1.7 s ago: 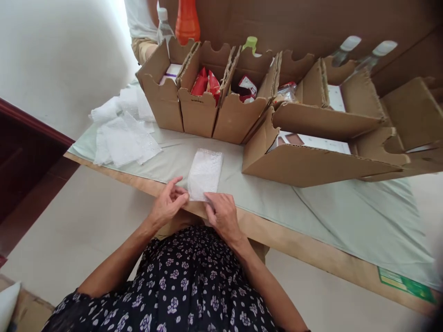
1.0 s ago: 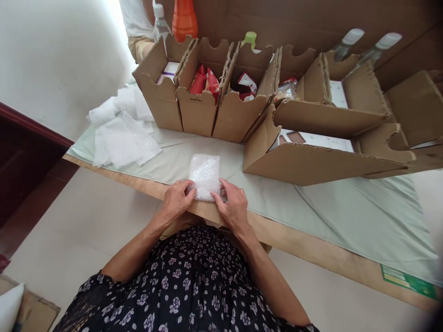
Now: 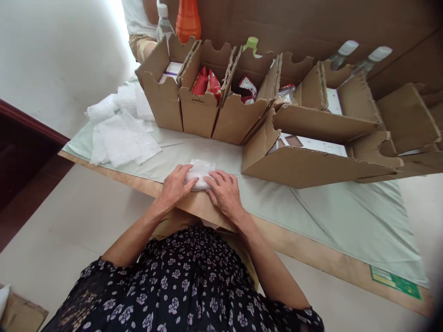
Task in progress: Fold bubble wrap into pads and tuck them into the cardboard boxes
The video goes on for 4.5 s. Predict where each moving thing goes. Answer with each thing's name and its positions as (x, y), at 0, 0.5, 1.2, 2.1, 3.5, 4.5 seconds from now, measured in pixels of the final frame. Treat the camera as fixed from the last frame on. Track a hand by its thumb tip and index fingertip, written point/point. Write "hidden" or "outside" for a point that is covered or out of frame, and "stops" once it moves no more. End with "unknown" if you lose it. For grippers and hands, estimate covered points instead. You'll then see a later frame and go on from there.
bubble wrap piece: (200, 175) (200, 185) (238, 203) (425, 143) (284, 135) (331, 200)
cardboard bin with white carton: (313, 153) (313, 153) (313, 153) (313, 153) (318, 165) (305, 160)
left hand: (193, 178)/(192, 169) (189, 193)/(184, 183) (245, 206)/(236, 194) (354, 134)/(323, 131) (278, 152)/(280, 156) unknown
right hand: (207, 189)/(202, 180) (212, 188)/(206, 180) (253, 216)/(249, 202) (429, 152)/(426, 146) (282, 139)/(282, 138) (369, 185)/(373, 175)

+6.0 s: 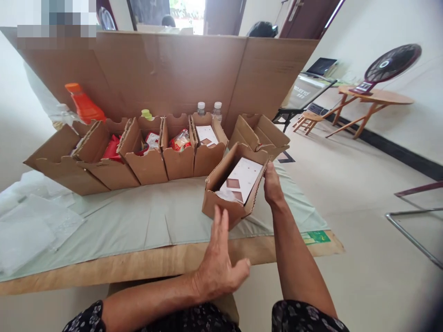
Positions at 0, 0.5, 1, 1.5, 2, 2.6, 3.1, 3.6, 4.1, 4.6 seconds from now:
cardboard bin with white carton: (236, 184) (242, 184) (250, 173) (242, 155) (236, 149) (236, 138) stops
cardboard bin with white carton: (208, 143) (208, 143) (208, 143) (208, 143) (208, 143) (207, 147) (196, 227) (216, 206) (225, 176) (224, 178)
left hand: (244, 261)/(225, 209) (221, 220)/(217, 199) (242, 216)/(227, 191) (241, 189)/(226, 170) (214, 203)/(214, 190) (170, 229)/(177, 224) (168, 265)/(172, 248) (172, 224)/(176, 227) (187, 194)/(182, 177) (201, 198)/(182, 161)

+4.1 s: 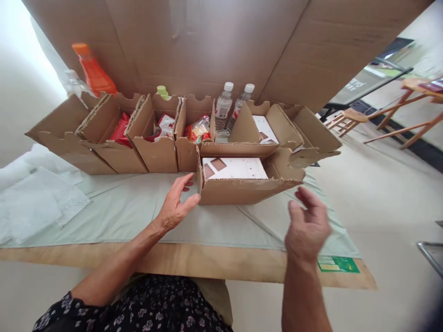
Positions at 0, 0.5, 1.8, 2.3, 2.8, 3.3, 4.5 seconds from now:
bubble wrap piece: hidden hidden (32, 156) (32, 156) (15, 143) (34, 204) (191, 227)
left hand: (199, 194)/(195, 172) (214, 199)/(197, 153) (122, 206)/(121, 190) (81, 214)/(75, 203) (82, 215)/(75, 203) (73, 218)/(46, 206) (131, 230)/(129, 215)
right hand: (288, 198)/(299, 186) (236, 180)/(223, 163) unknown

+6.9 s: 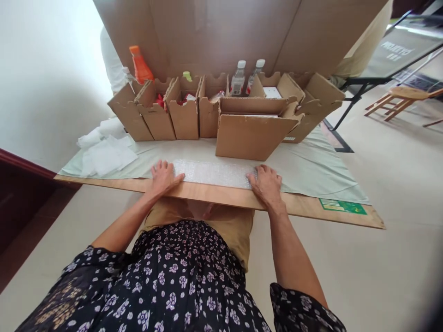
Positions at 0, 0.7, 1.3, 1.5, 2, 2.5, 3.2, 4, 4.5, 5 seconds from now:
bubble wrap piece: (210, 172) (198, 184) (195, 167) (199, 161) (200, 162) (199, 160) (199, 160) (192, 169) (236, 143) (230, 102)
left hand: (180, 174)/(173, 168) (180, 150)/(186, 139) (177, 202)/(192, 183) (189, 179)/(194, 173) (192, 179)/(193, 166) (190, 173)/(193, 168) (193, 171)/(196, 163) (189, 169)/(190, 163) (205, 175)/(206, 150) (200, 171)/(205, 165)
right hand: (251, 173)/(254, 170) (209, 212)/(217, 198) (207, 187)/(202, 189) (211, 175)/(213, 168) (206, 185)/(201, 182) (207, 181)/(201, 173) (207, 174)/(201, 168) (199, 173)/(197, 171) (240, 143)/(241, 133) (231, 97)/(234, 91)

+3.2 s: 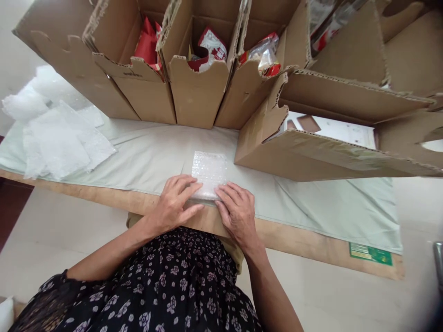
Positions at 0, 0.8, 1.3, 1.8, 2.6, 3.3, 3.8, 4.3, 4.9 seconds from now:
cardboard bin with white carton: (331, 136) (331, 136) (331, 136) (331, 136) (331, 136) (331, 136) (264, 173) (273, 143) (302, 159)
bubble wrap piece: (209, 176) (199, 194) (293, 212) (310, 95) (288, 120) (281, 179) stops
left hand: (199, 198)/(204, 184) (193, 202)/(195, 183) (219, 219)/(226, 180) (209, 196)/(218, 189) (209, 196)/(217, 190) (250, 176)/(254, 129) (208, 213)/(194, 169) (223, 202)/(206, 154) (242, 243)/(238, 192)
right hand: (218, 201)/(211, 190) (208, 207)/(205, 198) (314, 218)/(326, 200) (328, 83)/(340, 61) (285, 117)/(288, 123) (418, 190)/outside (299, 229)/(315, 204) (328, 224)/(354, 191) (378, 171)/(374, 141)

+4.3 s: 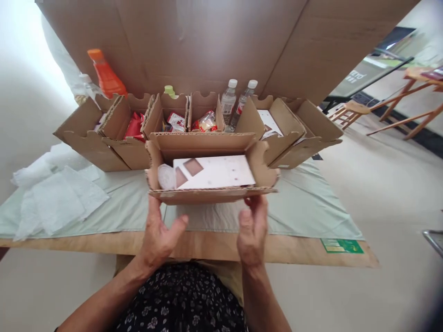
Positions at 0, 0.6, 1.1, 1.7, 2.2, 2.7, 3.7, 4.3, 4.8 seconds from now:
cardboard bin with white carton: (210, 170) (233, 176) (243, 168) (247, 168) (252, 170) (244, 168) (236, 124) stops
cardboard bin with clear and red snack bag: (206, 115) (206, 115) (206, 115) (206, 115) (206, 115) (206, 115) (206, 115) (205, 131) (261, 205)
left hand: (193, 215)/(175, 182) (218, 252)/(203, 206) (238, 266)/(254, 224) (241, 266)/(259, 231) (236, 257)/(255, 231) (233, 247)/(252, 228) (219, 217)/(223, 206) (195, 222)/(202, 213) (195, 218)/(186, 190)
right hand: (255, 212)/(264, 190) (272, 176)/(271, 161) (266, 155)/(256, 140) (269, 157)/(254, 144) unknown

